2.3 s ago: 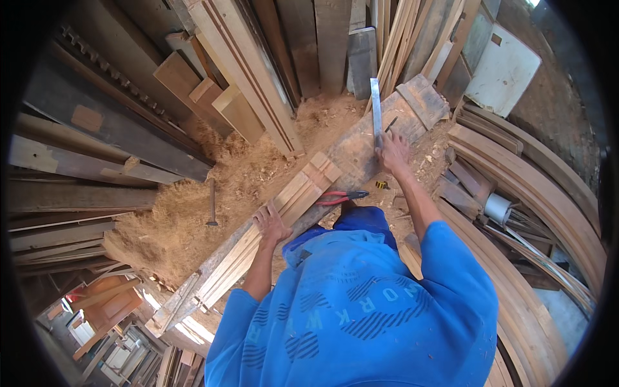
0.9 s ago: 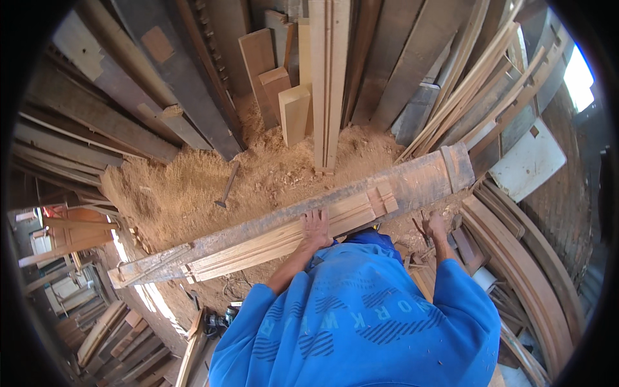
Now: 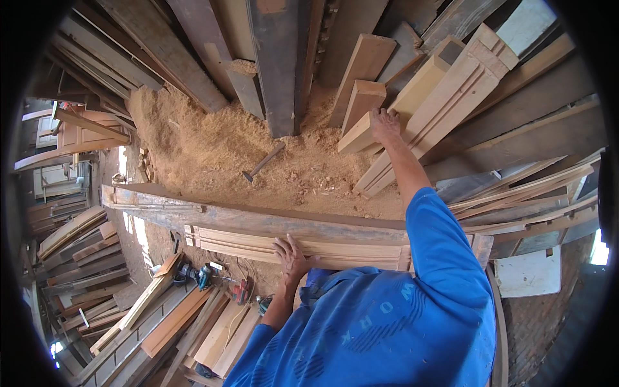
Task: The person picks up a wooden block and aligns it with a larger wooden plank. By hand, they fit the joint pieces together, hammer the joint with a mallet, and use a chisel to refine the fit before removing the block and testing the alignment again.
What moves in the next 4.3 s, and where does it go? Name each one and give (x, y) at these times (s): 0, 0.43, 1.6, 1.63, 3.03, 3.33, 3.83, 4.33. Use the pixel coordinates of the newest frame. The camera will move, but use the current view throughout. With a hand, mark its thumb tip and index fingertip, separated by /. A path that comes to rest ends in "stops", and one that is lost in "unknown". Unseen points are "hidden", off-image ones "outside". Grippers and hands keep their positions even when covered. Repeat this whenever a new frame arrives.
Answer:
pale rectangular wooden block: (366, 132) (350, 162) (295, 185) (296, 186) (331, 252) (335, 243) (335, 241) (334, 235)
left hand: (318, 257)/(286, 235) (319, 257)/(289, 233) (250, 193)/(279, 171) (254, 194)/(282, 172) (290, 299)/(290, 243) (304, 280)/(321, 230) (336, 290)/(291, 199) (338, 275)/(300, 182)
right hand: (380, 127)/(378, 109) (351, 177)/(352, 160) (360, 258)/(375, 242) (358, 258)/(376, 242) (360, 257)/(349, 212) (360, 251)/(340, 214) (347, 236)/(342, 205) (354, 233)/(345, 204)

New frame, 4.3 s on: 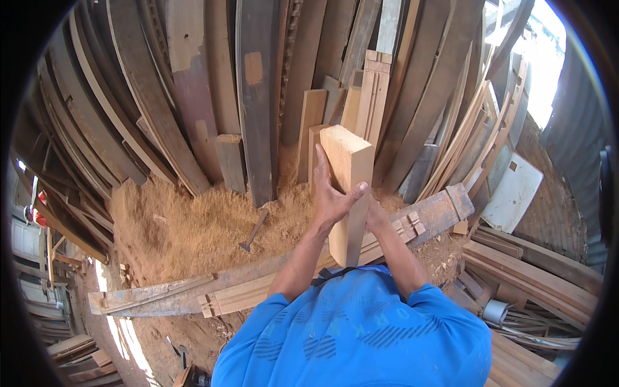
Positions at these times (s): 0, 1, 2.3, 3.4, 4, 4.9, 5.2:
pale rectangular wooden block: (348, 192) (336, 199) (330, 235) (338, 262) (396, 224) (452, 191) (451, 198)
left hand: (367, 187)/(314, 150) (329, 176)/(308, 153) (248, 225)/(259, 221) (275, 274)/(281, 273) (310, 232)/(328, 234) (397, 242)/(390, 214) (398, 244)/(390, 218)
right hand: (359, 191)/(343, 186) (341, 208)/(343, 189) (368, 224)/(377, 222) (381, 256)/(376, 262) (442, 210)/(439, 203) (465, 181)/(476, 178) (456, 189)/(467, 184)

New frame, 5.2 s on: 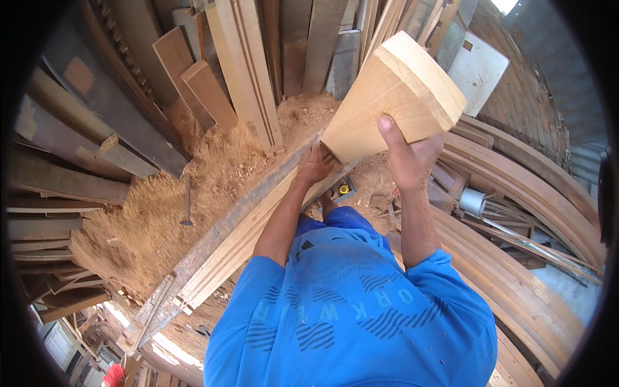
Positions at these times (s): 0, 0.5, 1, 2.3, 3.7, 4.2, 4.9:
pale rectangular wooden block: (387, 104) (402, 121) (402, 128) (404, 130) (407, 125) (396, 122) (302, 72)
long grooved wooden plank: (256, 223) (256, 223) (256, 223) (256, 223) (256, 223) (256, 223) (267, 190)
left hand: (334, 165)/(315, 135) (340, 166)/(320, 138) (334, 159)/(319, 137) (344, 165)/(320, 137) (344, 166)/(322, 139) (298, 206)/(276, 173) (278, 213)/(274, 170)
right hand: (384, 116)/(407, 99) (396, 132)/(416, 115) (390, 136)/(417, 117) (385, 148)/(400, 137) (379, 152)/(389, 141) (378, 149)/(389, 136) (292, 72)/(320, 54)

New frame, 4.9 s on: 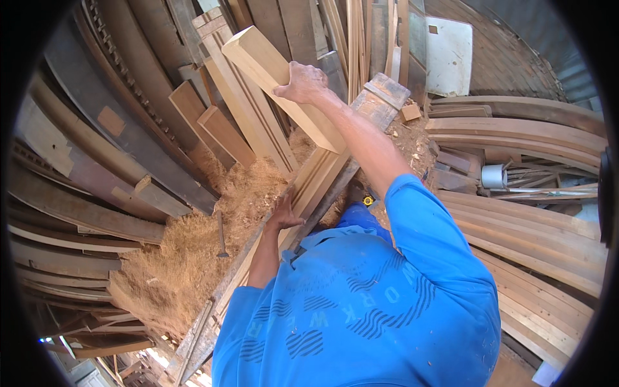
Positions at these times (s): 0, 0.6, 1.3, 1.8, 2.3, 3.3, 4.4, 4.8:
pale rectangular wooden block: (286, 90) (281, 93) (293, 87) (310, 87) (282, 91) (292, 110) (281, 72) (323, 57)
long grooved wooden plank: (290, 208) (289, 216) (283, 220) (285, 216) (286, 218) (292, 224) stops
left hand: (303, 224)/(292, 186) (301, 223)/(291, 187) (307, 225)/(294, 190) (309, 226)/(295, 190) (301, 225)/(292, 189) (331, 203)/(318, 183) (333, 207)/(319, 186) (329, 208)/(316, 190)
right hand: (278, 91)/(297, 74) (268, 90)/(282, 77) (286, 89)/(302, 74) (308, 94)/(325, 77) (269, 85)/(284, 72) (265, 96)/(278, 88) (278, 72)/(290, 62) (327, 59)/(336, 52)

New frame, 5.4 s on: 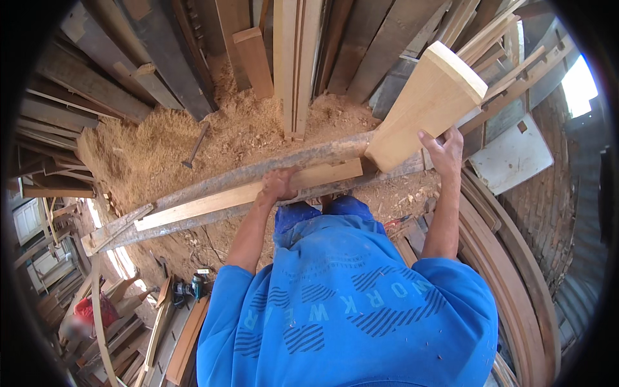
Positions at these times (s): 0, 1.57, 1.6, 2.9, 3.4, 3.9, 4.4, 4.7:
pale rectangular wooden block: (424, 108) (379, 63) (372, 64) (347, 80) (347, 80) (347, 80) (347, 80) hidden
long grooved wooden plank: (253, 193) (255, 198) (254, 198) (256, 195) (255, 192) (237, 194) (247, 128) (247, 128)
left hand: (293, 191)/(298, 169) (296, 204)/(299, 179) (296, 204)/(299, 180) (291, 202)/(295, 166) (294, 196)/(297, 165) (277, 211)/(272, 189) (253, 269)/(248, 266) (265, 286)/(265, 286)
right hand: (421, 133)/(430, 117) (385, 68)/(399, 52) (379, 67)/(392, 52) (353, 166)/(352, 167) (353, 169)/(349, 161) (339, 179)/(338, 171) (242, 198)/(240, 181) (253, 187)/(255, 178)

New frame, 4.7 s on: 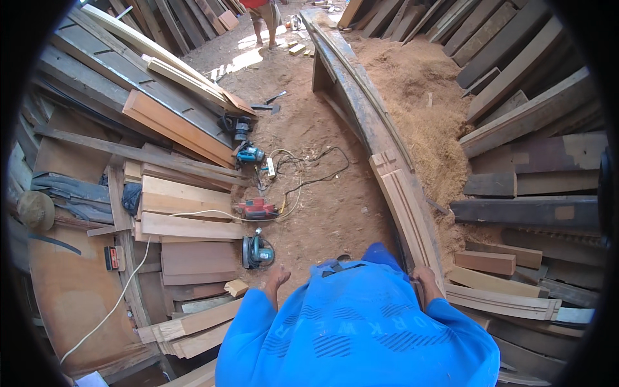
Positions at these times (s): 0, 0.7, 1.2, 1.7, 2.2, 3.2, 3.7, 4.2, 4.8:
dark mallet: (267, 107) (267, 107) (267, 107) (267, 107) (267, 107) (267, 107) (260, 119) (272, 106) (261, 96)
left hand: (288, 274)/(282, 270) (282, 211)/(280, 212) (282, 180)/(282, 187) (251, 113)/(249, 117) (253, 119)/(254, 125) (261, 103)/(255, 109) (247, 104)/(242, 108) (246, 103)/(242, 105) (255, 101)/(247, 105)
right hand: (411, 274)/(415, 273) (346, 167)/(349, 168) (302, 113)/(304, 115) (308, 87)/(311, 91) (285, 71)/(288, 74) (269, 91)/(272, 93) (266, 117)/(265, 116) (268, 107)/(271, 107) (261, 95)/(263, 97)

